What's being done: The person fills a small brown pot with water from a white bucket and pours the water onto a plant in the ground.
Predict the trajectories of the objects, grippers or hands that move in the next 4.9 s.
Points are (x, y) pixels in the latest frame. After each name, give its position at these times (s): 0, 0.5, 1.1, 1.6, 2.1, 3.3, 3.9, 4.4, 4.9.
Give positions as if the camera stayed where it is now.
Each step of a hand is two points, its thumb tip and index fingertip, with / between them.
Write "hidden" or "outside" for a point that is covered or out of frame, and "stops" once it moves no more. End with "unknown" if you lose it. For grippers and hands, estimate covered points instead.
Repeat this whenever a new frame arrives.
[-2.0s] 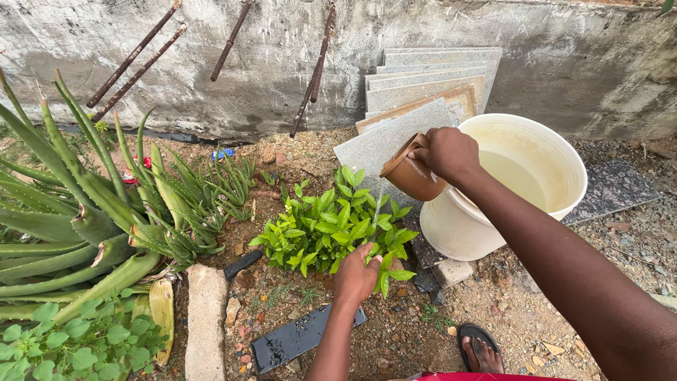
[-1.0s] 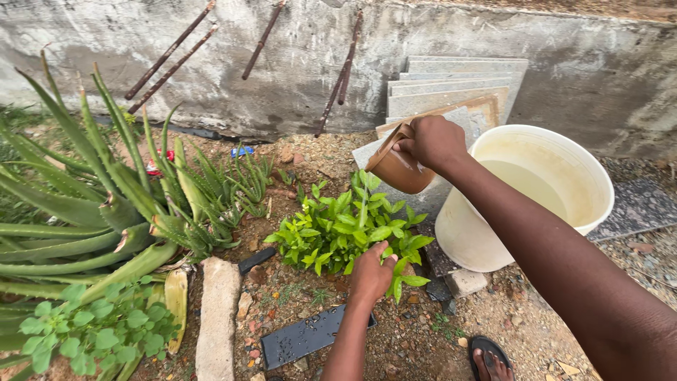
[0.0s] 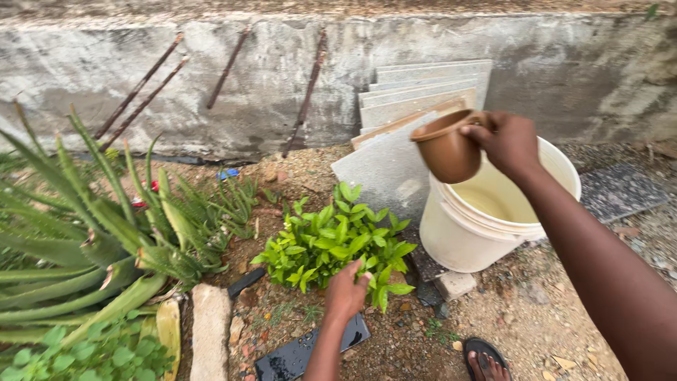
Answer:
small brown pot: (449, 148) (504, 195) (489, 213) (485, 211) (492, 172) (330, 198) (329, 180) (366, 165) (384, 164)
left hand: (368, 276)/(358, 260) (370, 282)/(361, 266) (347, 293)/(338, 278) (344, 289)/(335, 272) (336, 273)/(326, 260) (363, 246)/(341, 229) (349, 261)/(335, 246) (332, 232)/(319, 214) (378, 197)/(353, 171)
right hand: (465, 130)/(481, 128) (505, 193)/(520, 191) (502, 221)/(504, 214) (499, 220)/(505, 212) (514, 174)/(524, 170) (339, 187)/(351, 182) (336, 166)/(349, 161) (372, 150)/(388, 146) (384, 147)/(403, 140)

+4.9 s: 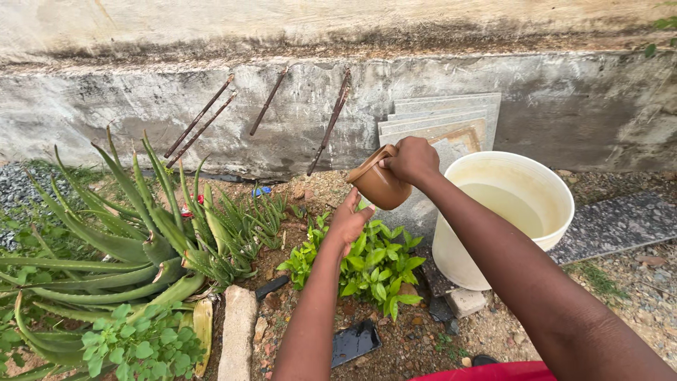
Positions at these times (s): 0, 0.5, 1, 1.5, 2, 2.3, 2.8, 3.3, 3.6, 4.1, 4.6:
small brown pot: (381, 180) (388, 180) (383, 178) (381, 178) (385, 179) (387, 179) (395, 178) (395, 184) (392, 188) (387, 187) (380, 197)
left hand: (375, 208)/(356, 186) (379, 205)/(356, 183) (374, 203)/(352, 178) (372, 202)/(351, 177) (374, 201)/(354, 177) (375, 200)/(355, 176) (382, 197)/(363, 176) (377, 195)/(366, 183) (375, 199)/(364, 187) (370, 197)/(361, 186) (399, 239)/(377, 216)
right hand: (380, 165)/(398, 160) (387, 162)/(409, 160) (381, 160)/(403, 158) (380, 159)/(402, 157) (383, 159)/(405, 158) (385, 158)/(407, 157) (394, 158)/(416, 157) (394, 165)/(414, 164) (391, 171)/(412, 169) (385, 169)/(404, 166) (382, 183)/(400, 179)

